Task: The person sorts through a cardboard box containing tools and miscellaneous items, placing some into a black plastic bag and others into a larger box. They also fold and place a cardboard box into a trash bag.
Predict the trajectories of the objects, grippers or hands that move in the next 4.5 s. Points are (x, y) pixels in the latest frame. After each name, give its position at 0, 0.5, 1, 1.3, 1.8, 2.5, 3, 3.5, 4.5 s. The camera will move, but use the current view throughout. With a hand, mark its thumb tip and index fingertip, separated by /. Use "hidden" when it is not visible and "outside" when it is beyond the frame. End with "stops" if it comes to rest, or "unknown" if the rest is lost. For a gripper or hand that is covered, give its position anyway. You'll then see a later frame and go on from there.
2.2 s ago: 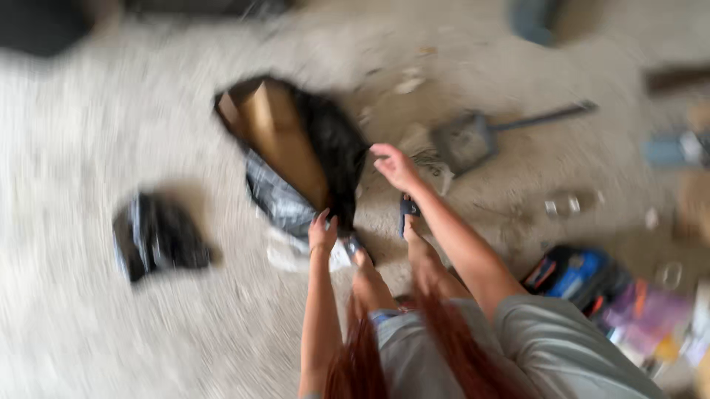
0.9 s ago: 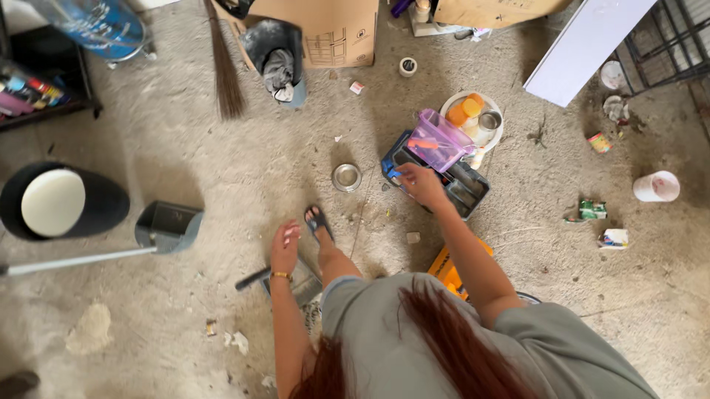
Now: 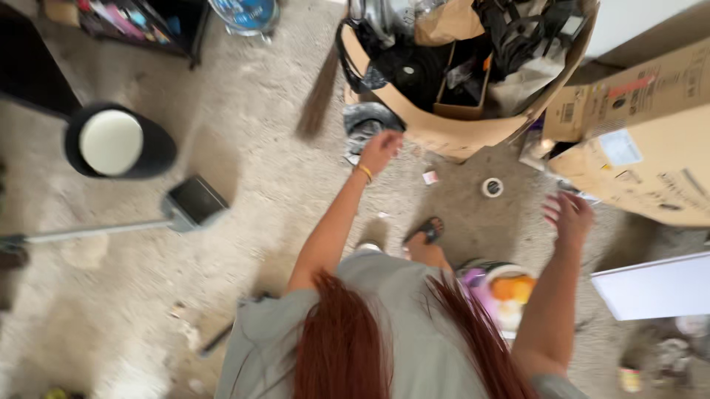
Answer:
large cardboard box full of gear: (466, 67) outside (401, 10) (405, 17) (374, 26) (355, 39) stops
large air conditioner carton: (643, 133) (643, 133) (643, 133) (643, 133) (643, 133) (643, 133) (703, 56) (694, 55) outside
left hand: (399, 140)/(402, 138) (352, 68)/(358, 78) (360, 90)/(360, 103) (362, 97)/(371, 110) (373, 107)/(388, 123) (496, 42)/(491, 49) (561, 60)/(555, 59) (670, 13)/(667, 7) (642, 34)/(637, 9)
right hand: (560, 194)/(559, 190) (475, 68)/(487, 66) (480, 78)/(491, 82) (485, 75)/(483, 79) (492, 66)/(496, 59) (591, 81)/(591, 77) (707, 41)/outside outside/(701, 43) outside

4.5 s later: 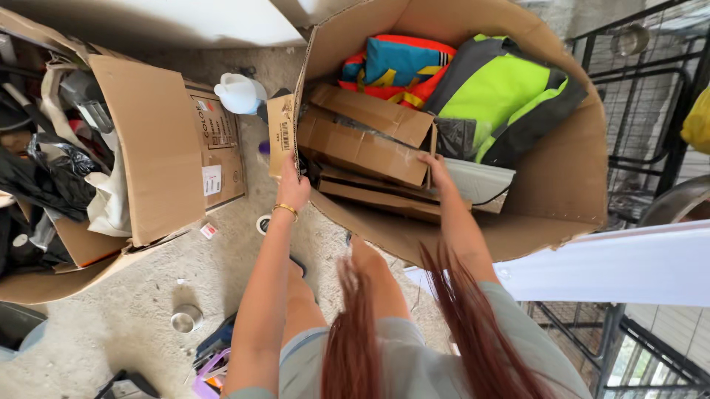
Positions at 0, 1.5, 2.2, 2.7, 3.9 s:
large air conditioner carton: (444, 133) (344, 140) stops
small taped cardboard box: (366, 135) outside outside outside outside
flat cardboard box: (377, 197) hidden hidden hidden (325, 175)
folded silver sunshade: (472, 183) (472, 183) (472, 183) (472, 183) (342, 143)
left hand: (301, 179)/(292, 151) (53, 199)/(11, 195) outside (50, 262)/(26, 250) (297, 170)/(294, 146)
right hand: (420, 153)/(430, 152) (226, 125)/(242, 100) (71, 151)/(77, 155) outside (399, 177)/(406, 156)

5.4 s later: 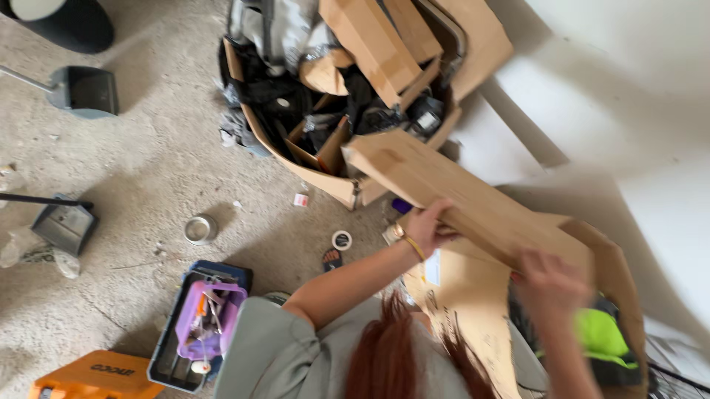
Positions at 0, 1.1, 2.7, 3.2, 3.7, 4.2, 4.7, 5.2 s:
flat cardboard box: (466, 205) (327, 54) (307, 103) stops
folded silver sunshade: hidden (494, 323) (556, 377) (636, 388) (552, 205) (352, 66) (330, 78) (345, 113)
left hand: (449, 201)/(445, 199) (341, 111)/(344, 109) (502, 359)/(517, 345) (506, 334)/(522, 295) (464, 289)/(472, 196) (342, 123)/(318, 82) (368, 178)/(360, 153) (444, 278)/(453, 265)
right hand: (522, 269)/(523, 252) (373, 170)/(376, 167) outside unknown

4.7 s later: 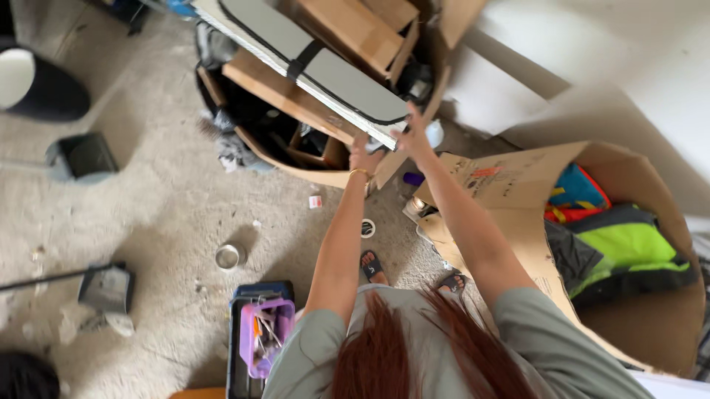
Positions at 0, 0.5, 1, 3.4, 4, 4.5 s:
folded silver sunshade: (311, 67) (57, 199) stops
neon green life vest: (621, 253) (621, 253) (621, 253) (290, 239) (185, 258) (148, 259)
left hand: (386, 151)/(366, 129) (506, 215)/(510, 199) (561, 258)/(568, 245) (209, 267)/(183, 251) (85, 327)/(91, 321) (65, 267)/(81, 245)
right hand: (390, 133)/(403, 111) (543, 244)/(548, 236) (597, 285)/(616, 291) unknown

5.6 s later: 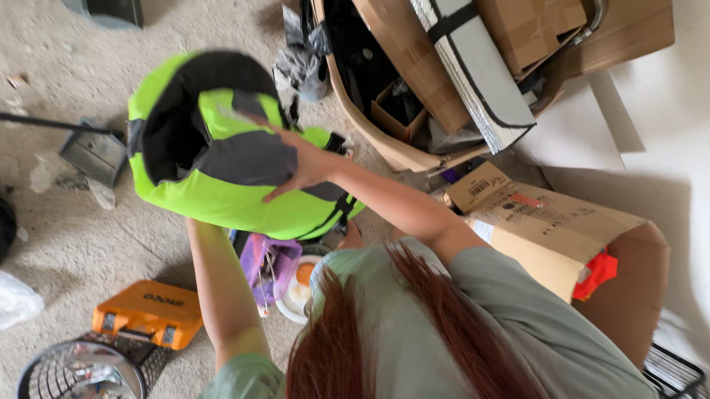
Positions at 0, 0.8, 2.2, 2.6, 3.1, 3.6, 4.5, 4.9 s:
flat cardboard box: (410, 61) (410, 61) (531, 23) (591, 16) (608, 13) (605, 18) (595, 5) outside
neon green life vest: (227, 155) (619, 42) (630, 49) stops
clear plastic wrapper: hidden hidden (484, 117) (484, 117) (487, 122) (490, 126) (454, 136) (454, 136)
left hand: (191, 150)/(201, 137) (436, 146)/(405, 126) (458, 157)/(456, 160) (458, 161)/(454, 159) (474, 130)/(469, 115) (467, 155)/(469, 150) (484, 113)/(479, 110) (468, 125)/(459, 116)
right hand: (271, 201)/(247, 135) outside (498, 128)/(493, 100) (568, 120)/(568, 93) (563, 107)/(563, 79) (562, 101)/(569, 71) (559, 95)/(566, 63) (551, 95)/(555, 63)

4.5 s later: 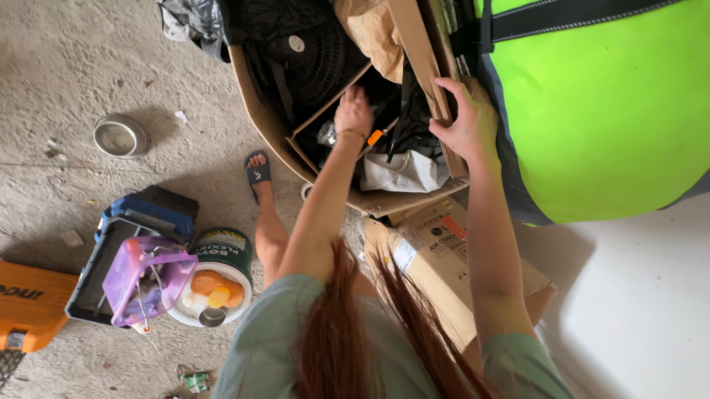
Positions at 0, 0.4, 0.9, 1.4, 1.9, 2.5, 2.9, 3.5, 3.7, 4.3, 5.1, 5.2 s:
flat cardboard box: (425, 78) (407, 35) outside (330, 125) (345, 334) stops
folded black plastic bag: hidden hidden hidden (287, 130) (254, 168) (266, 196) (210, 221) (154, 245) (171, 257) (352, 283) (376, 283) (378, 288)
clear plastic wrapper: (327, 133) (327, 133) (316, 140) (303, 147) (402, 168) hidden hidden hidden hidden hidden hidden hidden
left hand: (365, 101)/(361, 94) (350, 110)/(341, 95) (344, 118)/(329, 101) (299, 157)/(273, 150) (341, 232)/(309, 203) (220, 243)/(223, 214) outside/(34, 221) outside outside (315, 271)/(292, 249) (229, 285)/(226, 274) (220, 283)/(216, 269)
right hand: (432, 119)/(441, 78) (424, 116)/(428, 75) (397, 114)/(399, 74) (362, 133)/(360, 108) (386, 186)/(377, 172) (301, 196)/(278, 170) (376, 218)/(326, 176) (362, 203)/(330, 185) (359, 206)/(340, 190) (430, 235)/(392, 202) (491, 250)/(453, 199) (499, 259)/(463, 206)

